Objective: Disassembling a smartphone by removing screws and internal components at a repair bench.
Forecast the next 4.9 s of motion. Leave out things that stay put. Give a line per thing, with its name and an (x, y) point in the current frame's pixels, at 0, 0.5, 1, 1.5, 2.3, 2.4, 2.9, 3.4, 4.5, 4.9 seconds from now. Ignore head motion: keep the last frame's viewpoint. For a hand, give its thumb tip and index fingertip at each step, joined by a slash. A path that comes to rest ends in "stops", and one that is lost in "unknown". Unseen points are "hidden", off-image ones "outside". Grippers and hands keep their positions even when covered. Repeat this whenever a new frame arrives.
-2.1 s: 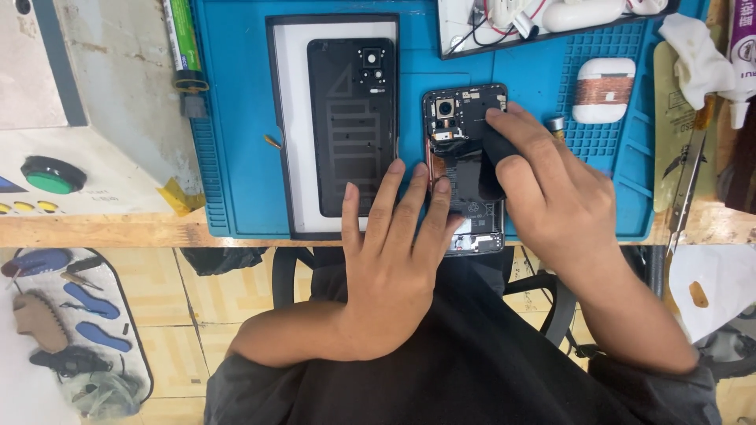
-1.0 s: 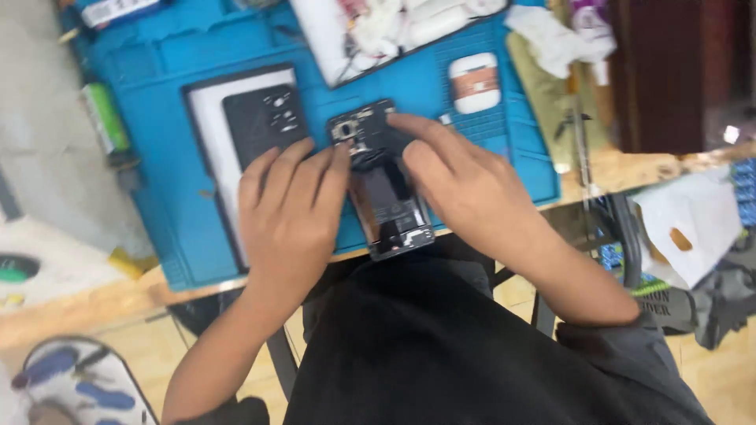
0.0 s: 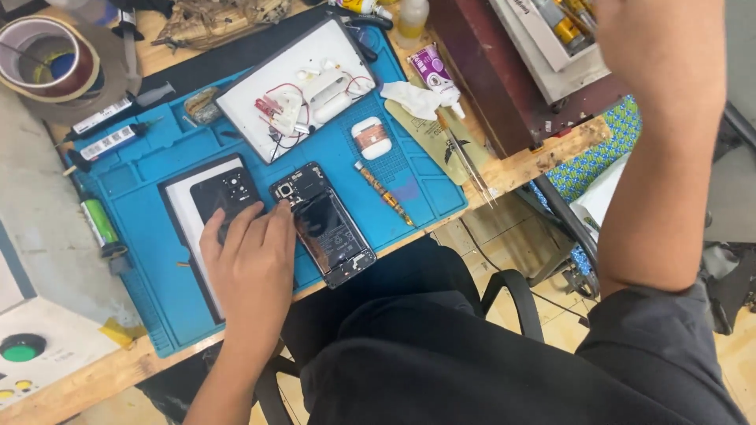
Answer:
orange and black patterned pry tool: hidden (430, 102) (398, 111) (352, 112) (342, 128) (342, 128) (326, 113) (320, 122) (308, 111) (341, 103)
left hand: (285, 219)/(286, 212) (281, 211)/(285, 207) (280, 202)/(281, 200) (266, 198)/(277, 197) (265, 194)/(278, 198) (266, 194)/(279, 198) (262, 194)/(277, 197) (268, 194)/(276, 201) (260, 196)/(276, 196) (258, 203)/(266, 201)
right hand: (608, 12)/(623, 20) (448, 69)/(463, 70) (351, 137)/(361, 123) (320, 150)/(329, 146) (315, 159)/(319, 145) (317, 161)/(315, 144) (304, 148)/(319, 135) (295, 160)/(312, 145) (291, 154)/(302, 140) (312, 100)/(322, 119)

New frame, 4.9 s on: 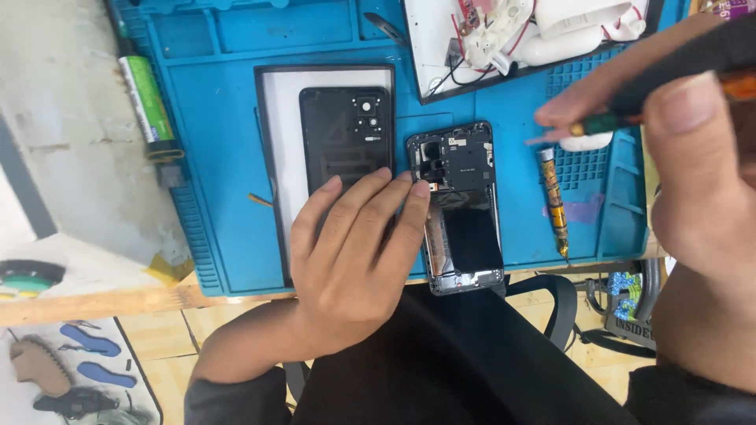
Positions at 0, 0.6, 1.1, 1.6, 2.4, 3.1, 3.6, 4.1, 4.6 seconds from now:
orange and black patterned pry tool: (673, 109) (423, 160) (414, 143) (412, 152) (434, 142) (643, 201) hidden hidden hidden
black motherboard cover with attached graphite film: (468, 203) (339, 164) (331, 160) (335, 167) (345, 165) (326, 186) (344, 180) (342, 202) (342, 201)
left hand: (412, 194)/(422, 192) (285, 242)/(283, 236) (305, 257)/(287, 218) (317, 250)/(312, 215) (334, 278)/(322, 225) (256, 234)/(274, 206) (287, 200)/(285, 183) (357, 255)/(311, 235) (364, 243)/(289, 222)
right hand: (647, 92)/(570, 93) (371, 209)/(373, 169) (348, 189)/(364, 163) (351, 198)/(370, 187) (366, 184)/(387, 176) (536, 207)/(528, 190) unknown

